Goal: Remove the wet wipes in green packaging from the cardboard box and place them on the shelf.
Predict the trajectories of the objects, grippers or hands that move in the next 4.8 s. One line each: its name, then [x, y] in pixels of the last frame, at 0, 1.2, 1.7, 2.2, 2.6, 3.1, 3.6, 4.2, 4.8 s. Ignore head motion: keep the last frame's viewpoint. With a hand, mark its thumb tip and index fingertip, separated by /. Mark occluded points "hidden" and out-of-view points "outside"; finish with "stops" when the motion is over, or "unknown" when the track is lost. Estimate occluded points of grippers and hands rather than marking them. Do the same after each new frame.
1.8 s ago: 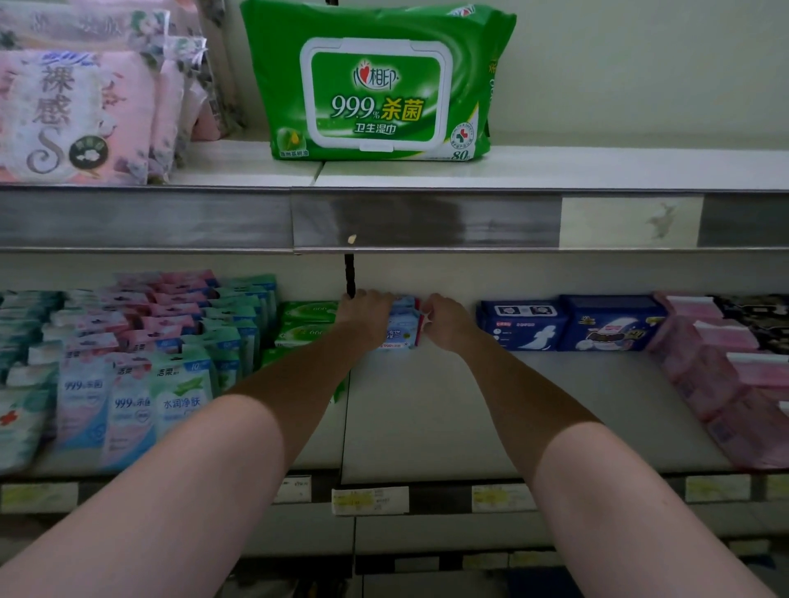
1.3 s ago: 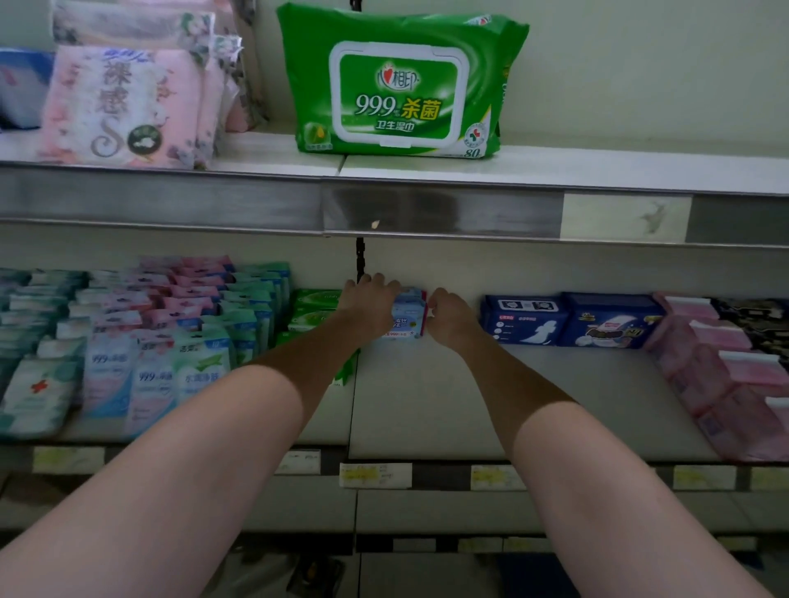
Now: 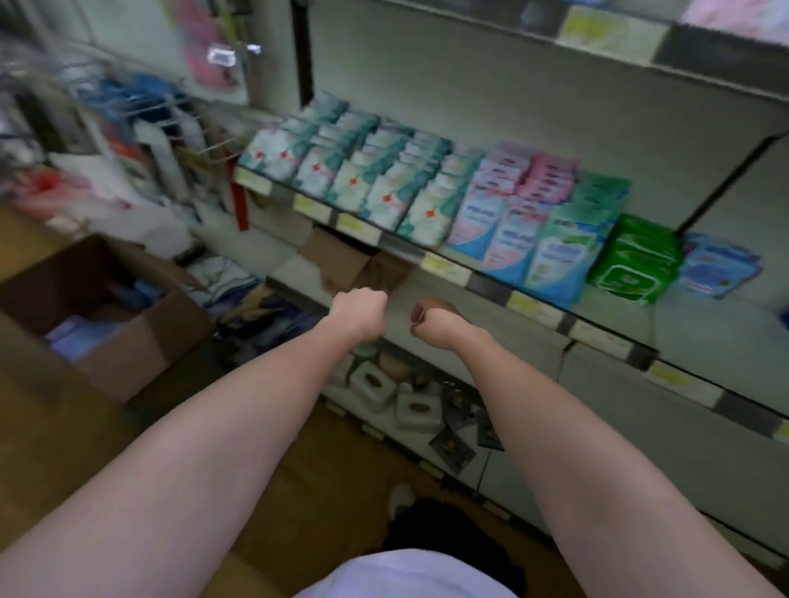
blue wet wipes pack with red edge: hidden [125, 358] [125, 358] [125, 358] [125, 358] [129, 358] [103, 341] [70, 289] [153, 248]
pink and blue wet wipes pack: hidden hidden [144, 359] [144, 359] [144, 359] [144, 364] [142, 339] [112, 278] [193, 245]
left hand: [380, 318]/[378, 312] [93, 323]/[92, 320] [62, 305]/[63, 303] [98, 334]/[96, 335] [123, 362]/[112, 363] [124, 362]/[122, 362] [107, 341]/[103, 346] [70, 295]/[73, 291] [156, 250]/[168, 238]
right hand: [411, 327]/[412, 321] [139, 317]/[141, 313] [99, 290]/[105, 287] [128, 313]/[135, 313] [140, 358]/[149, 351] [149, 353]/[149, 360] [145, 333]/[147, 334] [100, 281]/[114, 276] [185, 248]/[205, 235]

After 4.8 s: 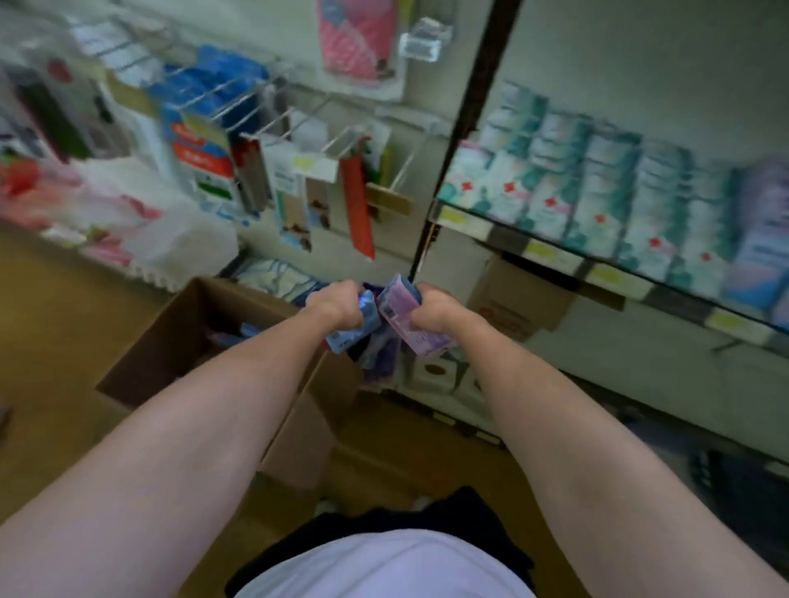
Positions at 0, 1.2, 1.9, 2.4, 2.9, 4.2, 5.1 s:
blue wet wipes pack with red edge: [355, 323] outside outside outside outside outside outside
pink and blue wet wipes pack: [411, 316] outside outside outside outside outside outside
left hand: [361, 326]/[359, 302] outside outside outside outside outside outside
right hand: [408, 323]/[412, 298] outside outside outside outside outside outside

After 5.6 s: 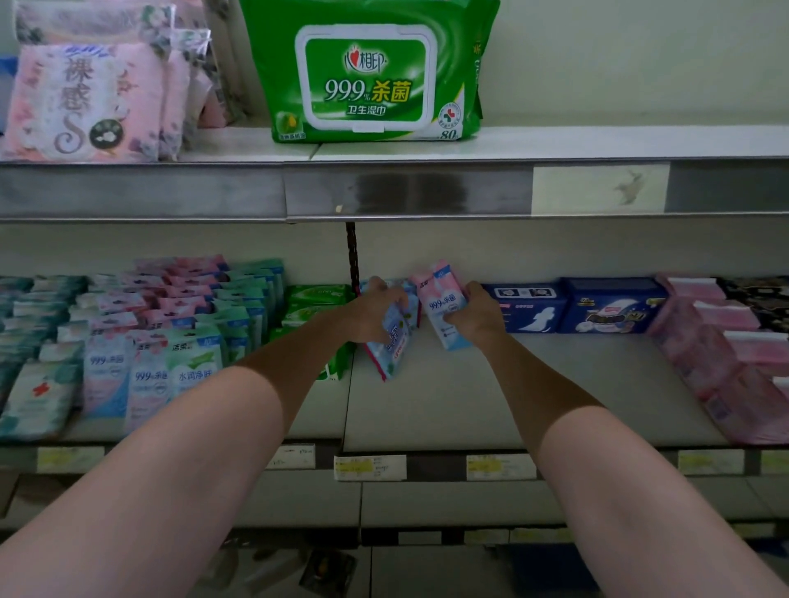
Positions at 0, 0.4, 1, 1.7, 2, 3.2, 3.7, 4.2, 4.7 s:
blue wet wipes pack with red edge: [390, 342] [392, 331] [398, 324] [391, 322] stops
pink and blue wet wipes pack: [445, 305] [443, 307] [445, 299] [243, 326] [125, 377] [99, 384] stops
left hand: [384, 343]/[399, 313] [376, 321]/[398, 300] [369, 317]/[386, 286] [179, 332]/[183, 312] [28, 373]/[41, 353] [3, 373]/[19, 363] outside outside outside
right hand: [446, 315]/[461, 303] [444, 319]/[458, 306] [441, 309]/[458, 298] [230, 345]/[241, 318] [103, 383]/[126, 358] [96, 394]/[114, 369] [7, 430]/[31, 412] outside outside

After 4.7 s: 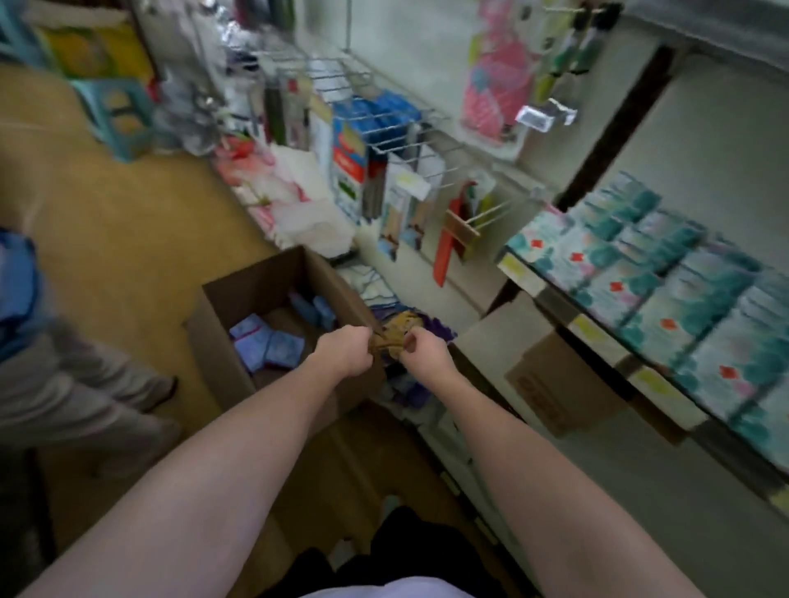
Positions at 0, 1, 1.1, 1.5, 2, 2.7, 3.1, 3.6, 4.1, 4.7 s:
blue wet wipes pack with red edge: [285, 349] [285, 349] [285, 349] [285, 349] [291, 351] [303, 335] [342, 322] [509, 418] outside outside
blue wet wipes pack with red edge: [324, 312] [324, 312] [324, 312] [324, 312] [315, 314] [322, 321] [371, 324] [558, 451] outside outside
left hand: [367, 353]/[367, 347] [295, 331]/[293, 327] [289, 327]/[287, 322] [282, 335]/[286, 322] [287, 354]/[293, 334] [296, 335]/[298, 330] [345, 319]/[349, 314] [518, 429]/[526, 410] outside outside
right hand: [402, 353]/[402, 349] [331, 326]/[333, 319] [324, 324]/[328, 318] [315, 319]/[326, 308] [319, 324]/[328, 320] [315, 327]/[330, 334] [369, 322]/[388, 327] [572, 439]/[582, 459] outside outside

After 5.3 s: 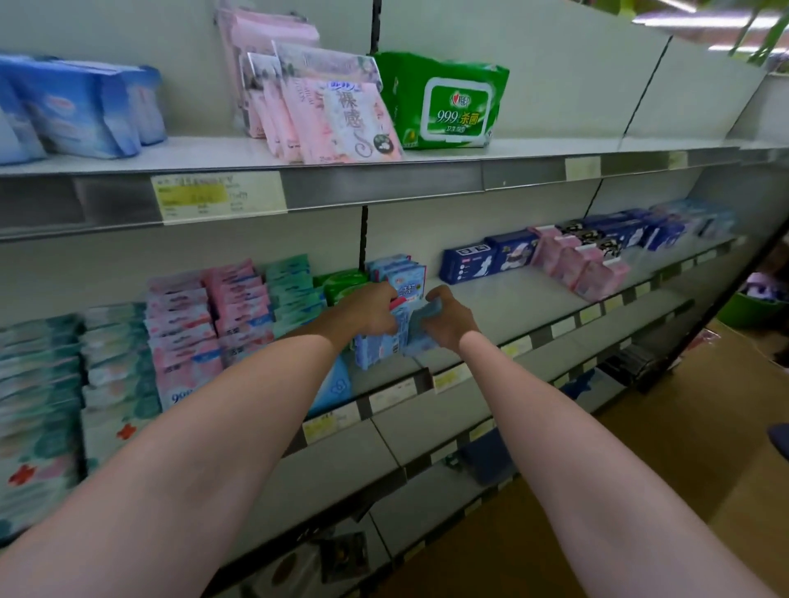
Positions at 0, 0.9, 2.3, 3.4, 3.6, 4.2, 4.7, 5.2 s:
blue wet wipes pack with red edge: [381, 337] [402, 317] [437, 309] [424, 313] [422, 305] stops
blue wet wipes pack with red edge: [423, 328] [427, 309] [412, 285] stops
left hand: [393, 330]/[385, 315] [413, 306]/[411, 294] [429, 302]/[438, 295] [418, 307]/[419, 295] [414, 298]/[413, 285] [414, 299]/[406, 270] [413, 365]/[401, 346] outside
right hand: [424, 322]/[427, 303] [442, 310]/[439, 300] [447, 291]/[450, 297] [456, 288]/[459, 295] [455, 290]/[457, 297] [446, 299]/[445, 303] [435, 361]/[434, 358] outside

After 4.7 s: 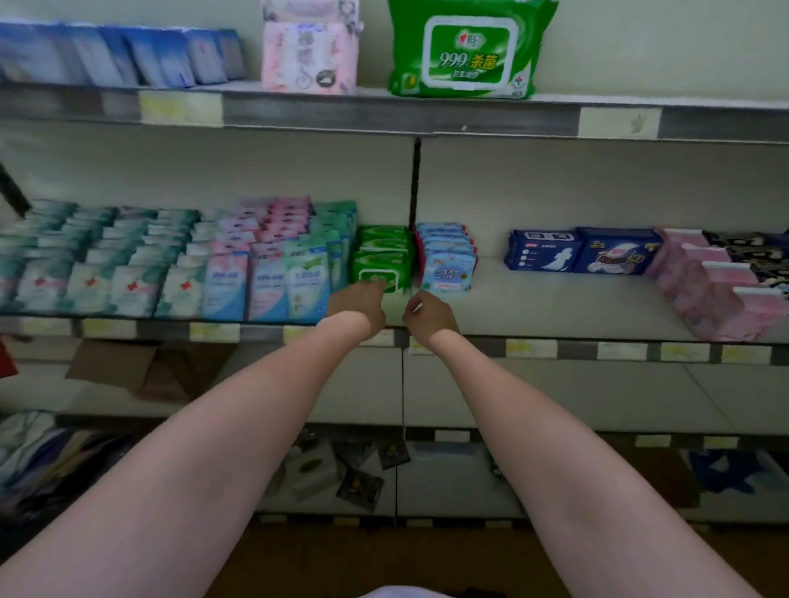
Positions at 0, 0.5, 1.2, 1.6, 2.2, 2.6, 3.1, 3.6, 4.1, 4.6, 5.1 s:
left hand: [377, 309]/[378, 291] [206, 494]/[205, 488] [15, 590]/[10, 580] outside outside outside outside outside outside outside outside
right hand: [408, 317]/[408, 315] [256, 482]/[258, 472] [72, 556]/[68, 549] [14, 528]/[7, 522] outside outside outside outside outside outside outside

